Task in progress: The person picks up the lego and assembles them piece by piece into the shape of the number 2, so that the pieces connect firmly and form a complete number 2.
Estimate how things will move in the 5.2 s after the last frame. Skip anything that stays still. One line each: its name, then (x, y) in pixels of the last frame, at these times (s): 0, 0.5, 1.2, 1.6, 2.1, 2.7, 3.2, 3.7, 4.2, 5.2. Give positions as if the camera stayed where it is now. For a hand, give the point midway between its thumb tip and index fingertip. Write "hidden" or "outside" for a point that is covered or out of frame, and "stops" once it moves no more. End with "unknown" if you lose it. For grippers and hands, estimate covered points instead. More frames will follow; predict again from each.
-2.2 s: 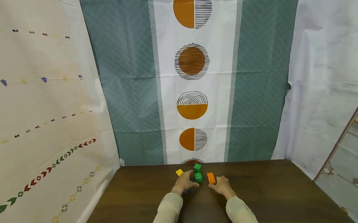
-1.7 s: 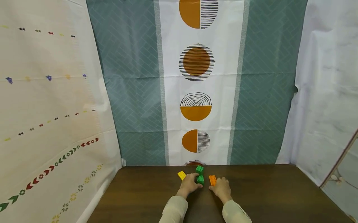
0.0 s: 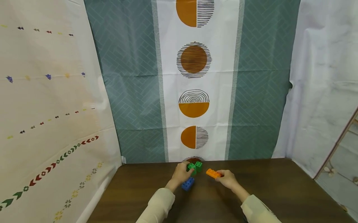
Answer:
orange lego brick: (213, 174) (203, 185) (202, 210) (203, 208) (204, 207) (203, 207) (204, 208) (204, 207) (204, 207) (204, 204)
green lego brick: (192, 169) (190, 176) (192, 191) (194, 196) (196, 199) stops
left hand: (191, 167) (189, 174) (192, 190) (194, 197) (196, 199) (197, 199) (201, 200) (199, 202) stops
right hand: (215, 177) (205, 189) (204, 210) (207, 210) (206, 209) (205, 209) (206, 209) (206, 208) (205, 208) (204, 205)

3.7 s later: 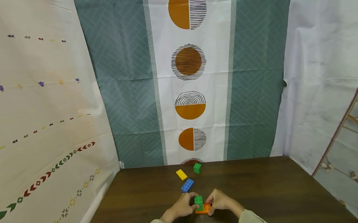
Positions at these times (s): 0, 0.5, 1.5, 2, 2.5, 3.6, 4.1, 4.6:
right hand: (206, 210) (206, 210) (204, 206) (205, 207) (204, 206) (188, 182) (187, 187) (190, 189)

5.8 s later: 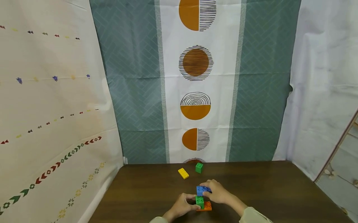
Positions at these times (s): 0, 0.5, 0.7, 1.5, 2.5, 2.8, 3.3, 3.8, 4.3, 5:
blue lego brick: (203, 190) (203, 195) (202, 195) (202, 197) stops
right hand: (199, 191) (198, 196) (197, 197) (198, 197) (199, 199) (199, 199) (199, 199) (198, 199) (198, 194) (205, 171)

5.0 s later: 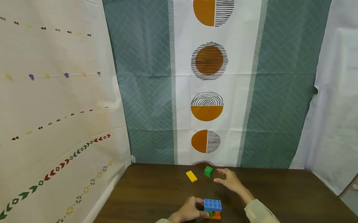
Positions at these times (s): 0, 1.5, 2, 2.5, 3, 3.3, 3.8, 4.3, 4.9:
green lego brick: (208, 172) (207, 172) (207, 172) (208, 172) (215, 177) (218, 179) (222, 185) (223, 191) (220, 196)
right hand: (214, 176) (209, 173) (204, 171) (208, 174) (213, 176) (217, 179) (221, 186) (221, 191) (218, 194)

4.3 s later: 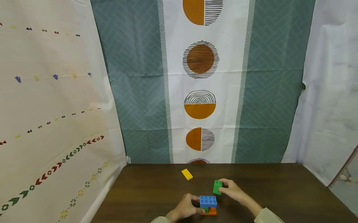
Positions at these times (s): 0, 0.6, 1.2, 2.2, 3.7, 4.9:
green lego brick: (205, 210) (205, 210) (205, 210) (205, 211) (204, 202) (204, 207)
blue lego brick: (208, 201) (208, 201) (208, 201) (208, 201) (202, 212) (207, 199)
green lego brick: (218, 187) (215, 191) (213, 194) (213, 196) (212, 210) (216, 196)
right hand: (216, 187) (213, 191) (210, 195) (210, 198) (209, 217) (212, 201)

